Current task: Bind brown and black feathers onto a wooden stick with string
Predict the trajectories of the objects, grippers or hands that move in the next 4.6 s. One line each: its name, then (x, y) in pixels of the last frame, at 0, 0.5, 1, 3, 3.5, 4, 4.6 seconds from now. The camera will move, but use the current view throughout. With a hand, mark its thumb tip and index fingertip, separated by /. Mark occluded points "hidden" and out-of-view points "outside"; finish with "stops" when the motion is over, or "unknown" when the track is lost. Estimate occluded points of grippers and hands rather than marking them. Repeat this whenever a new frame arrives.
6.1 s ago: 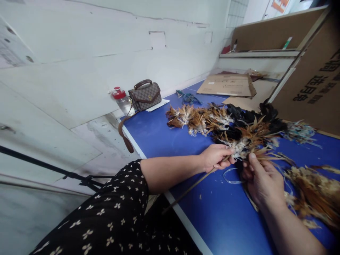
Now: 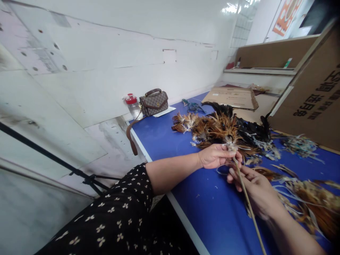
wooden stick with bound feathers: (230, 145) (227, 143) (228, 143) (228, 142) (225, 142) (219, 134) (217, 132)
white binding string: (222, 173) (227, 174) (240, 161) (255, 149) (254, 148) (237, 149) (236, 148)
left hand: (239, 154)/(240, 158) (236, 149)/(235, 151) (237, 151)/(236, 153) (234, 144)/(231, 144) (233, 140)/(233, 148) (224, 133)/(221, 136) (223, 127)/(221, 136)
right hand: (228, 172)/(228, 169) (244, 164)/(241, 163) (247, 162)/(243, 168) unknown

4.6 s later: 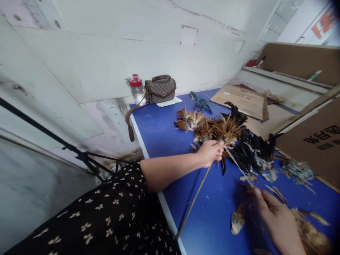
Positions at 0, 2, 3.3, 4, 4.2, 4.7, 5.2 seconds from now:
wooden stick with bound feathers: (222, 143) (234, 154) (233, 155) (231, 151) (233, 155) (240, 158) (237, 157)
white binding string: (236, 164) (236, 160) (236, 160) (233, 157) (235, 159) (241, 166) (238, 170)
left hand: (229, 140)/(225, 148) (244, 151)/(230, 159) (244, 153)/(229, 160) (238, 149)/(225, 156) (242, 154)/(226, 158) (245, 155)/(239, 167) (244, 157)/(236, 165)

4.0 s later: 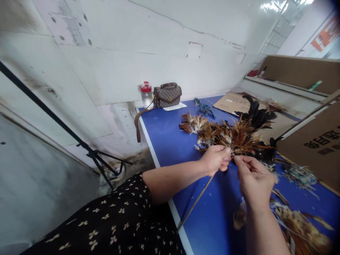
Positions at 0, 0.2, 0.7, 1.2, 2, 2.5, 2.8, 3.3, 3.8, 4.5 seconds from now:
wooden stick with bound feathers: (232, 150) (234, 153) (240, 157) (238, 156) (239, 158) (234, 155) (231, 155) (227, 150) (226, 151) (223, 144)
white binding string: (234, 156) (235, 158) (241, 164) (238, 167) (237, 170) (235, 160) (232, 160) (231, 165) (214, 172) (210, 210)
left hand: (238, 147)/(226, 155) (241, 151)/(228, 157) (244, 152)/(239, 165) (244, 154)/(236, 163) (244, 156)/(236, 165) (242, 161)/(233, 160) (237, 158)/(229, 162) (230, 151)/(229, 156) (234, 153)/(231, 157) (228, 146)/(230, 147)
right hand: (236, 156)/(236, 159) (237, 157)/(239, 160) (242, 160)/(246, 168) (239, 159)/(242, 164) (241, 160)/(246, 172) (234, 159)/(238, 166) (230, 156)/(234, 162) (231, 171)/(232, 176) (210, 189)/(206, 179) (260, 215)/(259, 218)

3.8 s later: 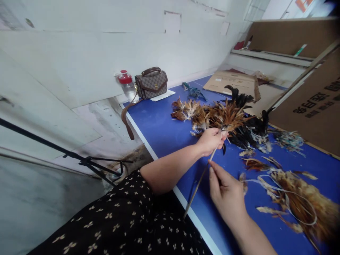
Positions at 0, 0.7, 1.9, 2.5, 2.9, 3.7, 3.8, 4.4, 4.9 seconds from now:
wooden stick with bound feathers: (223, 131) (219, 125) (224, 129) (228, 131) (228, 129) (219, 124) (213, 119) (211, 117) (215, 121)
white binding string: (214, 154) (215, 189) (216, 186) (214, 185) (214, 186) (213, 177) (213, 171) (210, 165) (212, 168)
small tuft of brown feathers: (243, 183) (243, 183) hidden (240, 120) (242, 122) hidden hidden hidden hidden
left hand: (231, 132)/(228, 136) (225, 126)/(226, 126) (229, 129)/(230, 131) (237, 131)/(230, 136) (235, 133)/(227, 136) (224, 122)/(218, 127) (217, 118)/(213, 121) (216, 116)/(211, 121) (220, 119)/(215, 125)
right hand: (212, 171)/(207, 162) (261, 183)/(259, 185) unknown

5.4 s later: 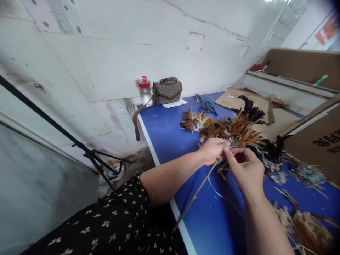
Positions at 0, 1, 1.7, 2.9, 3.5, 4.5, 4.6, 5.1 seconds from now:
wooden stick with bound feathers: (228, 144) (232, 149) (230, 146) (240, 152) (241, 154) (239, 151) (239, 150) (241, 156)
white binding string: (218, 193) (217, 199) (216, 200) (217, 198) (217, 200) (217, 200) (216, 199) (223, 200)
left hand: (237, 141)/(227, 148) (244, 148)/(231, 153) (243, 142)/(230, 151) (249, 156)/(238, 158) (248, 162)/(241, 160) (241, 154)/(235, 158) (241, 154)/(234, 157) (239, 163)/(240, 161)
right hand: (225, 147)/(229, 153) (236, 148)/(238, 154) (228, 148)/(231, 153) (240, 156)/(243, 159) (242, 158)/(245, 166) (239, 154)/(241, 157) (239, 154)/(241, 156) (242, 159)/(240, 157)

